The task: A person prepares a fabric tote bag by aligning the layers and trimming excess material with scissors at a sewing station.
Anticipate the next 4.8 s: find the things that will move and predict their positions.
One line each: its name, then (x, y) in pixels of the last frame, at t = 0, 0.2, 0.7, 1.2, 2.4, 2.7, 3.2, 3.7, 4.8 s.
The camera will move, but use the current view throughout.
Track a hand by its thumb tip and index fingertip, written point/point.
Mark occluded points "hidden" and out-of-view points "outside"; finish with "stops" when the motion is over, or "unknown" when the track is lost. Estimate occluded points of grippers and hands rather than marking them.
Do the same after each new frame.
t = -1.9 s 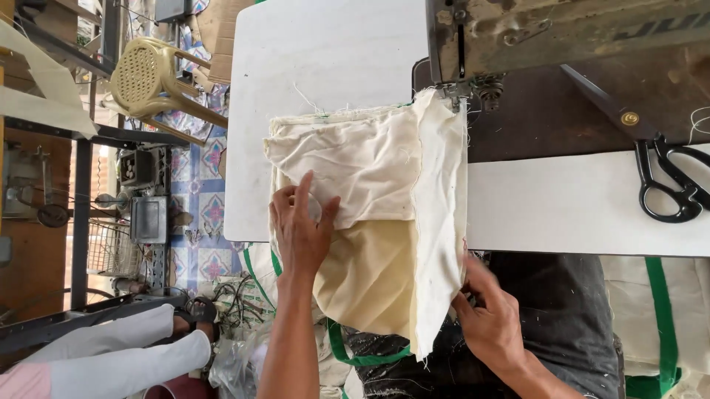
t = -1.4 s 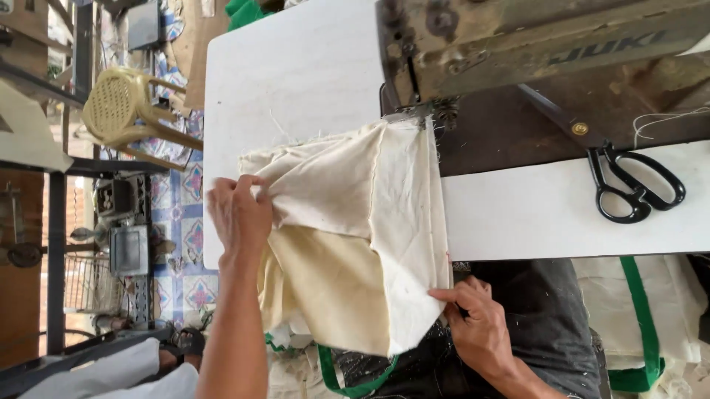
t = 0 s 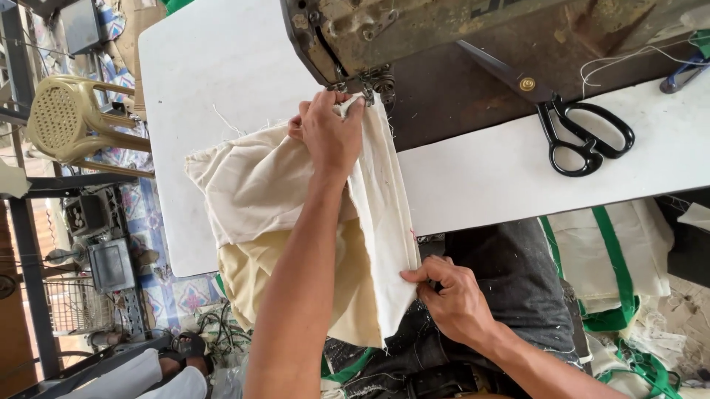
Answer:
cream tote bag with green handles: (311, 222) (311, 218) (322, 217) (319, 224) (316, 233) (302, 234) (294, 227) (289, 224) (300, 230)
left hand: (361, 101)/(350, 106) (370, 124)/(334, 95) (398, 326)/(395, 336) (400, 326)/(397, 340) (395, 340)/(389, 341) (356, 336)/(357, 353) (348, 334)/(347, 347) (297, 335)/(293, 345) (378, 322)/(381, 340)
right hand: (419, 285)/(405, 282) (417, 289)/(405, 282) (413, 314)/(422, 272) (414, 323)/(421, 293) (392, 347)/(384, 335) (392, 224)/(390, 199) (378, 161)/(388, 137) (369, 128)/(402, 127) (418, 185)/(404, 184)

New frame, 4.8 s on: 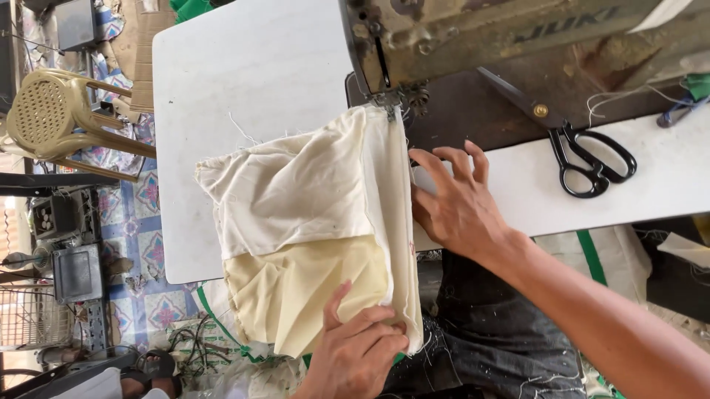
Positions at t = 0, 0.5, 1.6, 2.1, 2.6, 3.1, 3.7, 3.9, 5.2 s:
cream tote bag with green handles: (316, 235) (311, 231) (300, 194) (308, 210) (313, 210) (310, 212) (308, 212) (310, 212) (297, 157)
left hand: (396, 331)/(399, 350) (391, 318)/(398, 339) (380, 196)/(375, 187) (397, 296)/(401, 306) (396, 297)/(396, 309) (442, 349)/(437, 321) (392, 205)/(389, 206) (393, 206)/(397, 200) (385, 149)/(388, 147)
right hand: (434, 196)/(419, 196) (425, 199)/(429, 212) (413, 189)/(402, 173) (416, 201)/(438, 213) (413, 223)/(421, 213) (419, 221)/(419, 216) (419, 229)/(419, 221) (419, 225)/(419, 217) (408, 188)/(408, 155)

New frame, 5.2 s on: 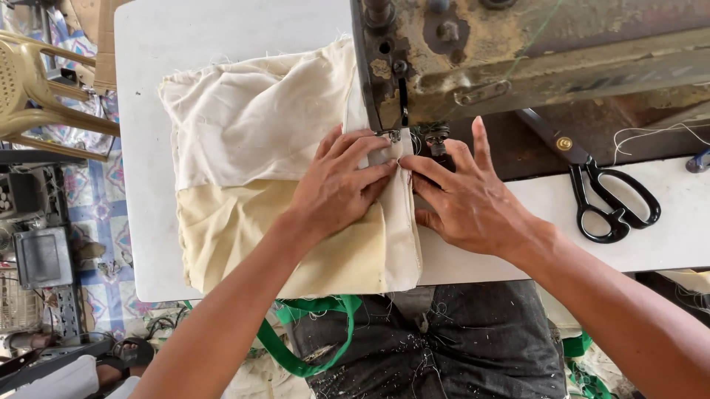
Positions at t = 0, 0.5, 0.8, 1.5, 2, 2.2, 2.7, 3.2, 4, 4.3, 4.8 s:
cream tote bag with green handles: (291, 177) (295, 180) (297, 179) (291, 179) (292, 173) (288, 156) (297, 164) (296, 166) (294, 171) stops
left hand: (391, 175)/(393, 171) (386, 187)/(395, 170) (385, 187)/(393, 169) (383, 190)/(394, 170) (385, 189)/(397, 160) (375, 169)/(394, 150) (400, 250)/(384, 234) (396, 261)/(385, 257) (367, 228)/(367, 233) (391, 253)/(380, 256) (399, 261)/(387, 261)
right hand: (413, 216)/(415, 179) (413, 202)/(408, 170) (434, 186)/(409, 165) (426, 214)/(417, 179) (411, 219)/(407, 158) (407, 202)/(408, 146) (424, 231)/(423, 238) (422, 238)/(434, 244) (417, 247)/(417, 251) (419, 250)/(421, 253) (420, 252)/(421, 258)

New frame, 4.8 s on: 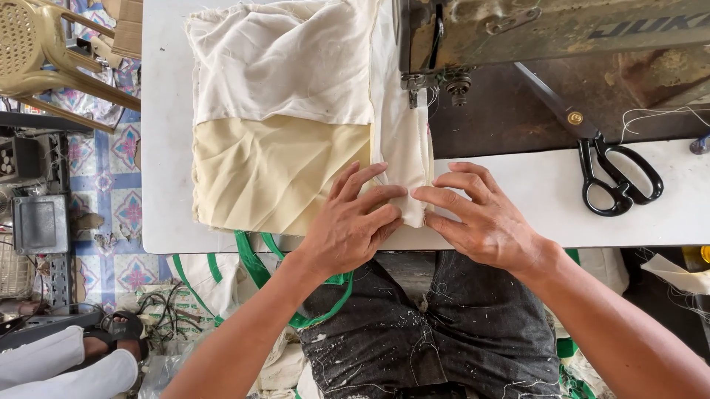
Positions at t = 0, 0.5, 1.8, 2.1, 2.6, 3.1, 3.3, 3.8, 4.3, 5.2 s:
cream tote bag with green handles: (308, 120) (305, 121) (304, 122) (305, 116) (297, 97) (297, 73) (293, 47) (302, 47) stops
left hand: (405, 220)/(393, 220) (393, 211)/(385, 213) (404, 193)/(409, 158) (400, 195)/(409, 158) (397, 168)/(408, 141) (412, 159)/(400, 150) (408, 128)/(397, 123) (408, 142)/(405, 141) (401, 130)/(399, 136) (401, 159)/(405, 143)
right hand: (426, 212)/(427, 217) (421, 217)/(421, 224) (421, 222)/(424, 223) (420, 222)/(419, 221) (421, 195)/(417, 194) (420, 168)/(423, 174) (413, 140)/(425, 145) (424, 146)/(422, 128) (423, 145)/(423, 146) (431, 196)/(424, 148)

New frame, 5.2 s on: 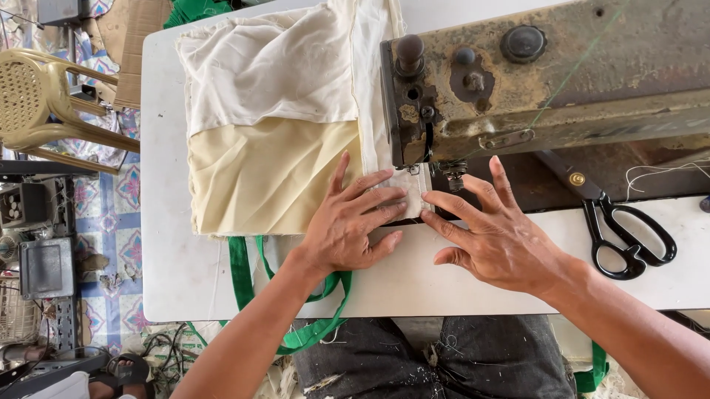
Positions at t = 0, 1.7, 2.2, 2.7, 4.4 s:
cream tote bag with green handles: (300, 120) (309, 88) (327, 93) (345, 88) hidden
left hand: (401, 228)/(404, 210) (390, 191)/(401, 176) (390, 210)/(407, 184) (391, 198)/(407, 178) (375, 167)/(361, 139)
right hand: (434, 263)/(424, 214) (669, 218)/outside (669, 211)/outside (662, 218)/outside outside

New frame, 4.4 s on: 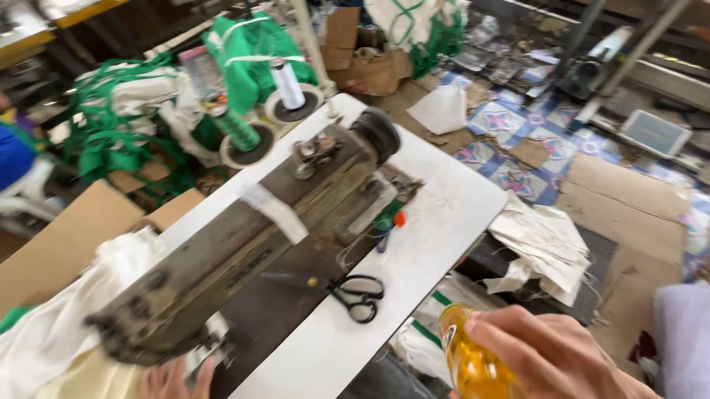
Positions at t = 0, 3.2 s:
bottle of orange drink: (479, 360) outside
right hand: (458, 395)/(465, 324) (524, 370)/(530, 356)

